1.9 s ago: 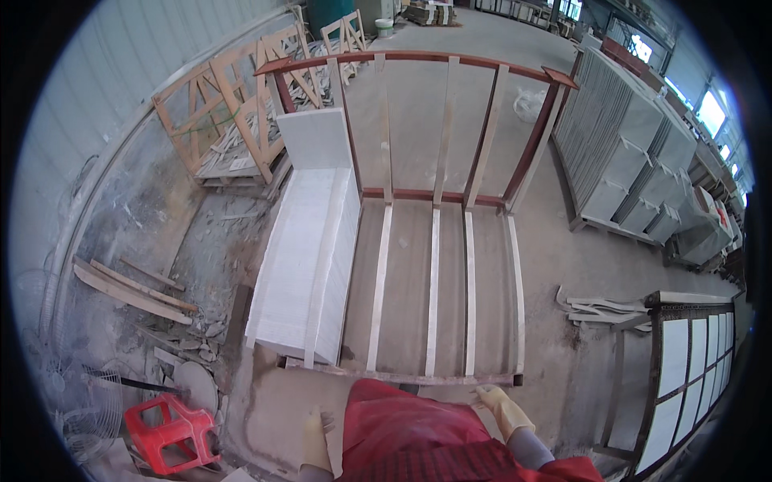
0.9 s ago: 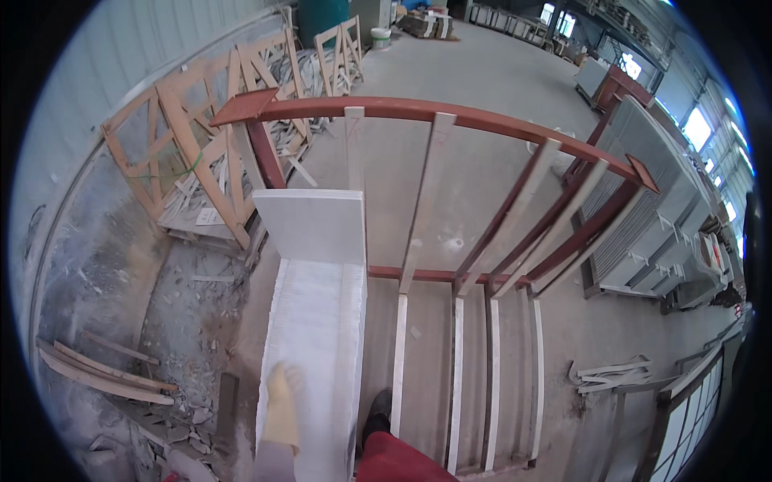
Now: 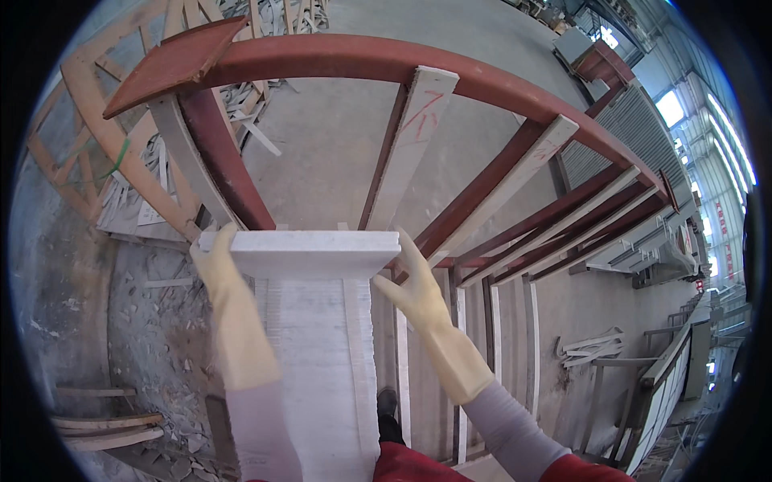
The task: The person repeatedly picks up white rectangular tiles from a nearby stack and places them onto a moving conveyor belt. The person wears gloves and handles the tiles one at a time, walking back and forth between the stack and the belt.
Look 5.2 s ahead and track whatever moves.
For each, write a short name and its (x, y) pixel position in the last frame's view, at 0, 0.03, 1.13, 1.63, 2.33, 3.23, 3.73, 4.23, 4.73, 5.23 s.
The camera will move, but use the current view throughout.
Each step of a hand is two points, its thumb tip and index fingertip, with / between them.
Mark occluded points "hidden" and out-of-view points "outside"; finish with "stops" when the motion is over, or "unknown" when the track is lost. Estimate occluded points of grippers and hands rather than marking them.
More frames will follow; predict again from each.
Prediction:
white square marble tile: (311, 258) (314, 258) (397, 416) outside outside outside outside outside (618, 477) (620, 470)
white square marble tile: (311, 245) (315, 246) (403, 409) outside outside outside outside outside (625, 475) (627, 468)
left hand: (228, 224)/(215, 226) (229, 227)/(218, 228) (305, 398)/(310, 404) (462, 461)/(462, 453) outside outside outside (633, 466)/(631, 469) (638, 447)/(636, 450) (640, 442)/(638, 446)
right hand: (382, 276)/(395, 241) (376, 270)/(388, 235) (453, 399)/(454, 391) outside outside outside outside outside outside outside/(619, 481)

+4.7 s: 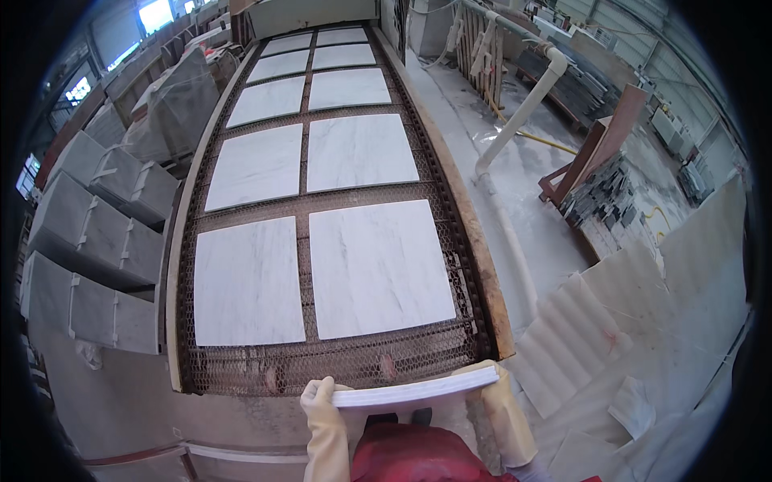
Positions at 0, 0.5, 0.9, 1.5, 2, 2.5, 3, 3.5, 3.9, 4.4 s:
white square marble tile: (414, 398) (402, 375) (398, 374) (392, 369) (399, 366) (394, 366) (396, 382) stops
white square marble tile: (414, 388) (403, 361) (396, 362) hidden hidden hidden hidden hidden hidden hidden
left hand: (326, 378)/(332, 388) (319, 354)/(326, 367) (311, 333)/(325, 349) (339, 416)/(334, 412) (353, 414)/(361, 419) (348, 412)/(363, 417) (349, 430)/(363, 433) (339, 429)/(354, 436) stops
right hand: (470, 378)/(467, 371) (461, 366)/(455, 343) (454, 349)/(447, 326) (447, 313)/(442, 306) (483, 356)/(480, 347) (462, 379)/(453, 375) (458, 399)/(449, 396) (455, 408)/(443, 408) (450, 411)/(440, 412) (455, 406)/(448, 405)

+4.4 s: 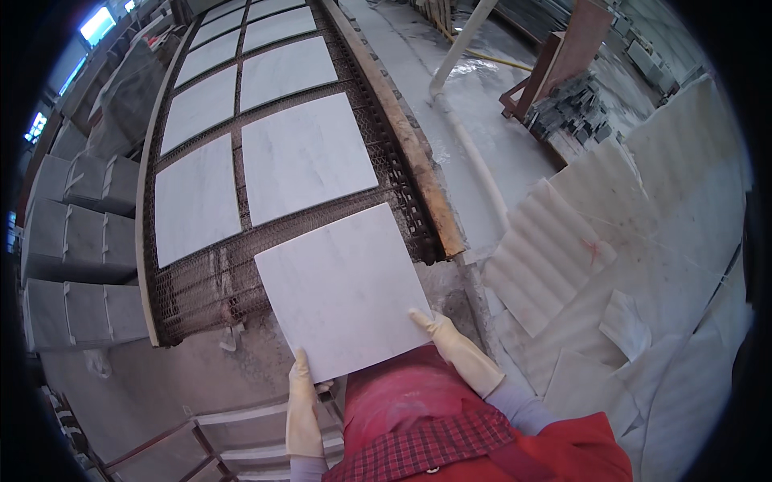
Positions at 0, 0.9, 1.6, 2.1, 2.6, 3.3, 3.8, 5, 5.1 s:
white square marble tile: (344, 292) (343, 292) (341, 287) (339, 283) (340, 283) (343, 276) (340, 274) (336, 266) (335, 266)
left hand: (298, 347)/(321, 358) (295, 343)/(316, 354) (295, 338)/(313, 348) (293, 337)/(314, 344) (299, 340)/(319, 343) (291, 340)/(312, 342) (288, 332)/(309, 340) (281, 338)/(302, 325) (282, 338)/(301, 324)
right hand: (413, 311)/(412, 314) (410, 311)/(407, 314) (408, 307)/(407, 308) (406, 302)/(405, 305) (405, 294)/(402, 296) (410, 292)/(407, 296) (406, 287)/(405, 295) (401, 284)/(400, 291) (400, 287)/(402, 293)

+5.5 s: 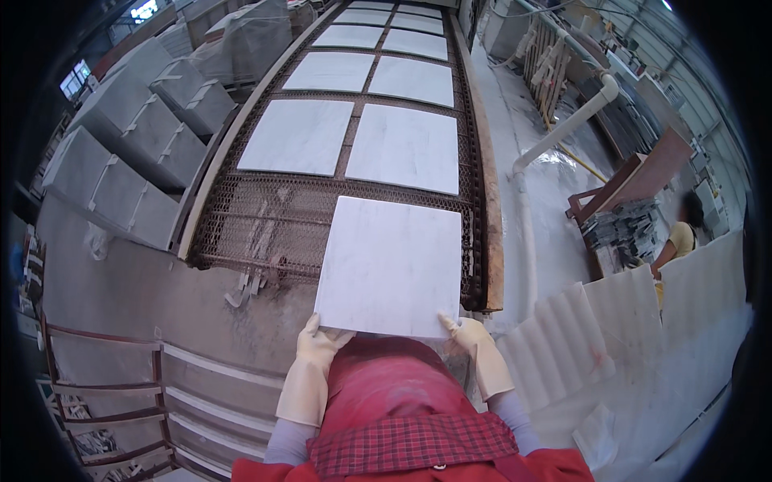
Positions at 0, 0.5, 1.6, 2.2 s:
white square marble tile: (391, 266) (392, 263) (253, 229) (273, 234)
white square marble tile: hidden (394, 267) (389, 252) (389, 252)
left hand: (314, 314)/(330, 306) (352, 321)/(378, 332) (240, 264)/(243, 255) (250, 269)/(263, 271)
right hand: (441, 314)/(448, 336) (449, 305)/(447, 330) (281, 269)/(285, 293) (341, 288)/(335, 304)

